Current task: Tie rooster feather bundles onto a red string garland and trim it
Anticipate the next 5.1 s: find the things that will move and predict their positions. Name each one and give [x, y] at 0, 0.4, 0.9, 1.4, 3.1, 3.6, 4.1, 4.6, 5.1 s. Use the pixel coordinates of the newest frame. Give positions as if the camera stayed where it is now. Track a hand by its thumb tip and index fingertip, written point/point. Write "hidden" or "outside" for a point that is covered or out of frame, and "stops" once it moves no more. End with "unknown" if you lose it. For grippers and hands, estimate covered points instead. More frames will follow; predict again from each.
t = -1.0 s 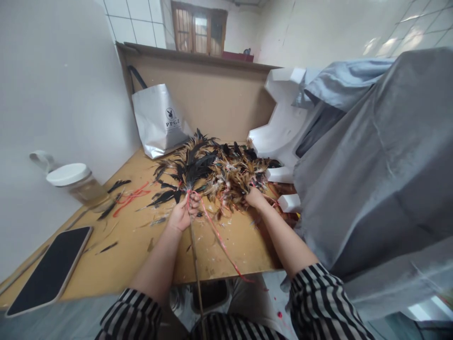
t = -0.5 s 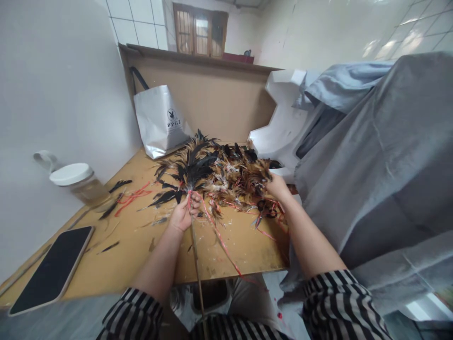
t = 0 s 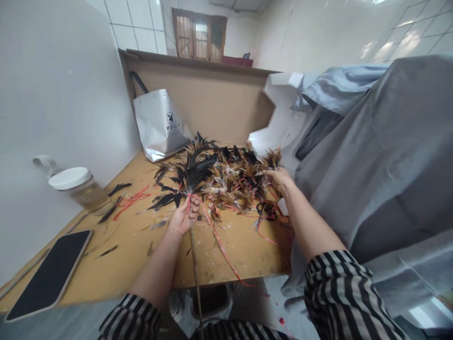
brown feather bundle: [271, 161] [234, 156] [237, 150] [226, 159] hidden hidden hidden hidden hidden
right hand: [262, 171]/[268, 170] [229, 167]/[231, 166] [233, 158]/[239, 159] [225, 167]/[226, 166] [284, 186]/[284, 184] unknown

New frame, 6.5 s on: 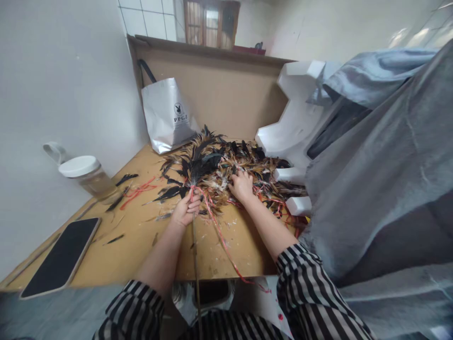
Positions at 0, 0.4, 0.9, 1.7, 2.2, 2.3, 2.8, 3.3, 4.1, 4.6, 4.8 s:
brown feather bundle with white base: hidden [230, 171] [231, 177] [239, 173] [242, 173] [243, 173] [267, 170] hidden hidden hidden hidden
right hand: [230, 183]/[230, 181] [240, 170]/[237, 172] [234, 185]/[237, 185] [246, 181]/[245, 181] [249, 182]/[248, 184] [250, 183]/[249, 184] [273, 177]/[275, 182] [306, 185]/[306, 183] [230, 201]/[231, 200] [231, 184]/[234, 189] [232, 185]/[235, 187]

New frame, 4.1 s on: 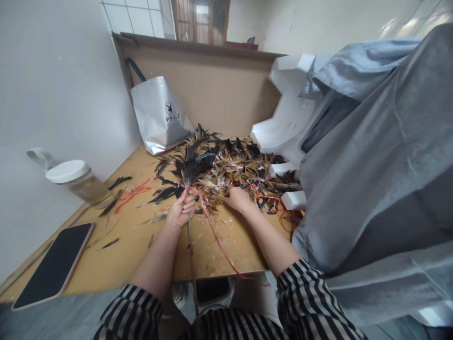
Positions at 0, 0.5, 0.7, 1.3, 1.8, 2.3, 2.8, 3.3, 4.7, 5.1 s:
stick with black feather plume: [188, 180] [187, 179] [188, 181] [194, 182] [196, 183] [198, 183] [201, 183] [203, 185] [207, 183] [207, 182]
long red string: [217, 239] [218, 238] [218, 240] [222, 240] [223, 241] [225, 241] [227, 241] [228, 242] [234, 241] [234, 239]
golden brown feather tuft: [222, 188] [225, 181] [224, 182] [215, 189] [213, 191] [211, 190] [207, 192] [211, 191] [211, 183] [210, 182]
left hand: [188, 192]/[189, 193] [187, 192]/[189, 192] [187, 191]/[189, 193] [195, 193]/[197, 195] [197, 194]/[199, 196] [200, 193]/[202, 197] [204, 196]/[204, 201] [205, 198]/[204, 202] [207, 195]/[212, 204] [208, 197]/[210, 204]
right hand: [226, 199]/[227, 198] [225, 182]/[229, 187] [227, 183]/[230, 185] [214, 193]/[214, 195] [213, 196]/[212, 199] [210, 196]/[211, 199] [206, 196]/[212, 200] [206, 200]/[212, 206] [207, 193]/[211, 198] [207, 192]/[211, 197]

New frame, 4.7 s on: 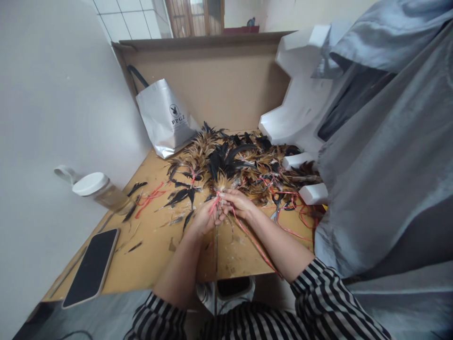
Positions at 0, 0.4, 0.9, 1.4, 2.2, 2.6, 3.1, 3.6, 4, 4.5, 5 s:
stick with black feather plume: [219, 184] [219, 183] [215, 182] [222, 184] [222, 184] [216, 187] [205, 186] [197, 187] [197, 187] [207, 187] [210, 188]
long red string: [251, 242] [251, 240] [250, 242] [254, 246] [256, 246] [251, 244] [258, 238] [239, 244] stops
left hand: [219, 196]/[226, 205] [221, 199]/[223, 205] [220, 196]/[219, 204] [224, 203]/[219, 205] [224, 199]/[224, 203] [217, 201]/[216, 206] [206, 201]/[208, 197] [195, 200]/[200, 192] [197, 199]/[201, 192] [207, 200]/[206, 199] [212, 201]/[213, 201]
right hand: [219, 195]/[224, 199] [220, 193]/[224, 198] [219, 195]/[220, 197] [222, 197]/[220, 203] [221, 198]/[222, 207] [218, 199]/[220, 204] [227, 195]/[225, 195] [227, 202]/[227, 203] [224, 207]/[227, 209] [238, 193]/[237, 194] [222, 194]/[223, 198]

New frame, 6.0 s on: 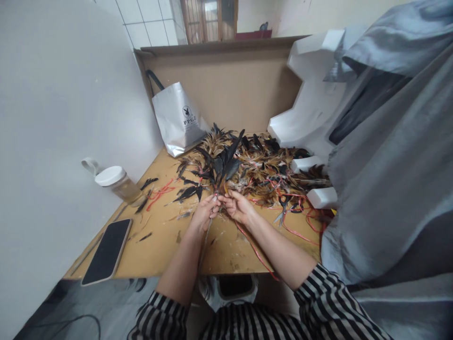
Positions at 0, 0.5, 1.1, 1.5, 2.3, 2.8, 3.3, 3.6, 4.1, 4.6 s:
stick with black feather plume: [217, 186] [220, 186] [221, 186] [221, 186] [219, 186] [219, 189] [222, 188] [221, 186] [208, 185] [206, 184]
long red string: [252, 245] [251, 242] [251, 241] [252, 242] [251, 245] [248, 247] [251, 246] [251, 244] [263, 233] [242, 211]
left hand: [221, 200]/[220, 199] [221, 201]/[219, 200] [222, 200]/[222, 199] [223, 200]/[223, 201] [223, 200]/[219, 207] [220, 207]/[222, 200] [221, 200]/[225, 205] [224, 199]/[224, 202] [210, 200]/[211, 195] [208, 199]/[208, 195]
right hand: [227, 190]/[227, 195] [219, 197]/[223, 199] [222, 196]/[228, 200] [221, 195]/[225, 198] [219, 199]/[224, 203] [218, 200]/[226, 207] [220, 200]/[225, 204] [221, 196]/[223, 201] [236, 195]/[234, 197] [238, 185]/[237, 185]

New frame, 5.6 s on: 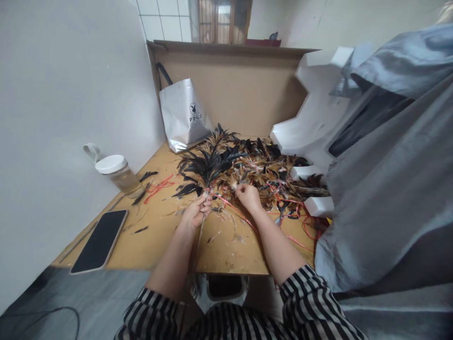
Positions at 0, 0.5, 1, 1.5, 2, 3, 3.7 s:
stick with black feather plume: [207, 182] [211, 184] [213, 185] [214, 185] [221, 184] [225, 180] [224, 185]
long red string: [241, 215] hidden hidden hidden [250, 237] [257, 235] [259, 238]
tan feather tuft with white base: [234, 181] [216, 182] [217, 184] [220, 186] [215, 185] [227, 183] [224, 190]
left hand: [208, 196]/[209, 192] [211, 197]/[211, 194] [214, 196]/[214, 195] [216, 196]/[216, 197] [220, 198]/[222, 197] [226, 195]/[229, 198] [225, 200]/[229, 208]
right hand: [237, 191]/[237, 193] [216, 193]/[217, 195] [214, 194]/[217, 197] [216, 195]/[220, 198] [219, 197]/[222, 202] [227, 192]/[228, 198] [227, 199]/[228, 206]

